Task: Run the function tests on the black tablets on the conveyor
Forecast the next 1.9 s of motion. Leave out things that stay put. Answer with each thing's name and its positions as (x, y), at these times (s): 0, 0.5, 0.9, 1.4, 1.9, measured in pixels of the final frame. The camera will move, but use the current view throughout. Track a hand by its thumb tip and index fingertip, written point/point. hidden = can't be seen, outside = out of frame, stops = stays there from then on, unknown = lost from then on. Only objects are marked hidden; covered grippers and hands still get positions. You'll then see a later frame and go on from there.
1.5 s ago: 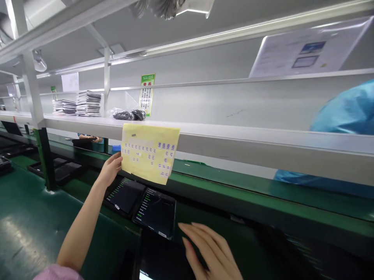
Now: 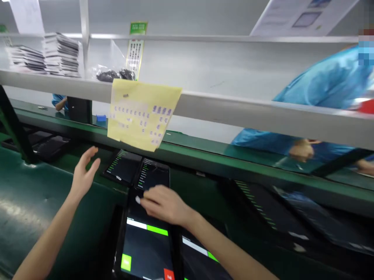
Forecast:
black tablet: (202, 258) (202, 258) (202, 258) (202, 258) (206, 264)
small white sticker: (136, 179) (156, 242) (158, 239) stops
left hand: (101, 162)/(98, 151) (116, 237)/(119, 222) (122, 229)/(122, 215) (124, 234)/(123, 216) (130, 247)/(131, 222)

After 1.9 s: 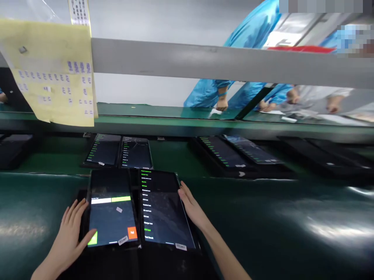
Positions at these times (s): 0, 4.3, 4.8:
black tablet: (112, 209) (103, 229) (98, 233)
left hand: (94, 229)/(91, 206) (91, 184)/(87, 190) unknown

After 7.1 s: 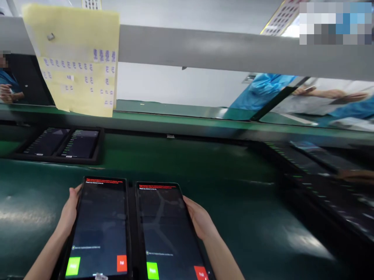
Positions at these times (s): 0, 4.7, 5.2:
black tablet: (100, 229) (132, 227) (132, 227)
black tablet: (168, 232) (190, 227) (190, 227)
left hand: (73, 188)/(78, 182) (82, 263)/(74, 218) (100, 258)/(94, 220)

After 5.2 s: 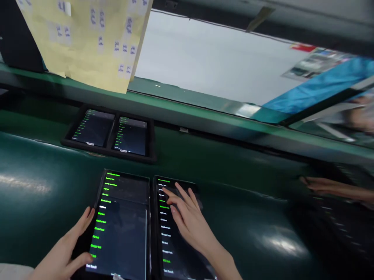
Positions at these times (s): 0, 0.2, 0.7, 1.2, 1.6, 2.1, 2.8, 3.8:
left hand: (88, 250)/(84, 210) (98, 227)/(98, 201) (114, 219)/(112, 188) (153, 193)/(147, 168) (154, 188)/(150, 170) (155, 183)/(150, 169) (106, 219)/(100, 193) (146, 205)/(135, 178)
right hand: (172, 208)/(168, 209) (179, 212)/(175, 213) (219, 215)/(213, 211) (210, 210)/(204, 203) (209, 209)/(203, 201) (206, 206)/(202, 191) (203, 227)/(195, 221) (220, 218)/(214, 215)

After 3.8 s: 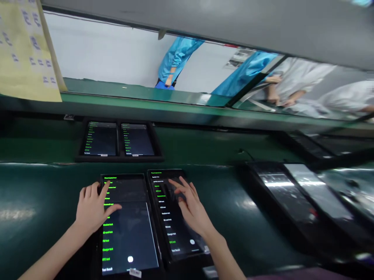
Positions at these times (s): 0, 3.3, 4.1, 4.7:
black foam tray with two tablets: (119, 140) (90, 218) (90, 228) (90, 228)
right hand: (181, 199)/(176, 198) (141, 207)/(134, 205) (134, 227)/(128, 227) (131, 236)/(123, 239)

